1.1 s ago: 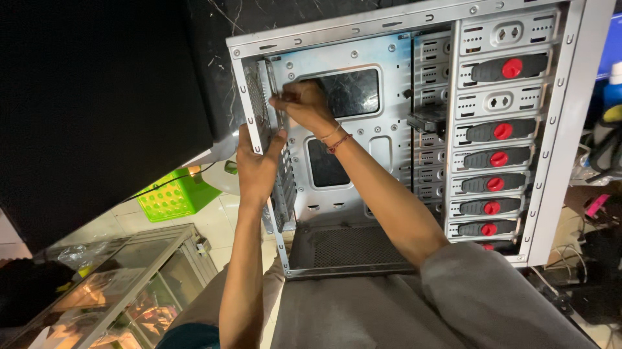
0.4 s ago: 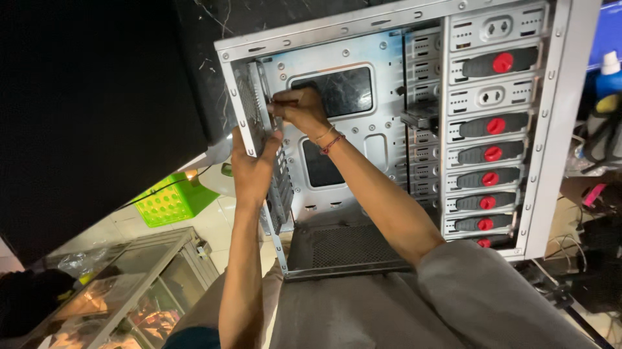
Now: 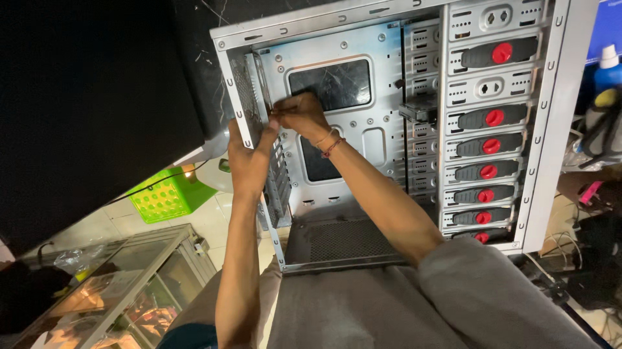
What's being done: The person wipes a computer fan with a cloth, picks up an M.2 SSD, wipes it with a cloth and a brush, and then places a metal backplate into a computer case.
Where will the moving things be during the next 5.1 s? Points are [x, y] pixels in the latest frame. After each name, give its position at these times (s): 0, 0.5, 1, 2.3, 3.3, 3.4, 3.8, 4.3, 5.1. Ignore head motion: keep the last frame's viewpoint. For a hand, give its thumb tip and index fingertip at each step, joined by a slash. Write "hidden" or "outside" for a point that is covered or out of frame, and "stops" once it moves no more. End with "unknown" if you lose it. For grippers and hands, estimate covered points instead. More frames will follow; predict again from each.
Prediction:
silver metal I/O backplate: [265, 91] [262, 89] [263, 89] [259, 86] [260, 92] [259, 95] [251, 108] stops
left hand: [276, 121]/[261, 124] [272, 119]/[259, 122] [271, 120]/[258, 121] [267, 119]/[256, 120] [261, 109]/[253, 115] [256, 109]/[253, 116] [263, 123]/[239, 113] [283, 126]/[269, 125] [295, 128]/[283, 145]
right hand: [271, 118]/[271, 105] [272, 132]/[274, 119] [272, 135]/[276, 123] [267, 96]/[254, 78] [262, 118]/[260, 83] [271, 131]/[264, 96] [290, 139]/[282, 117] [347, 159]/[336, 144] [438, 163]/[452, 132]

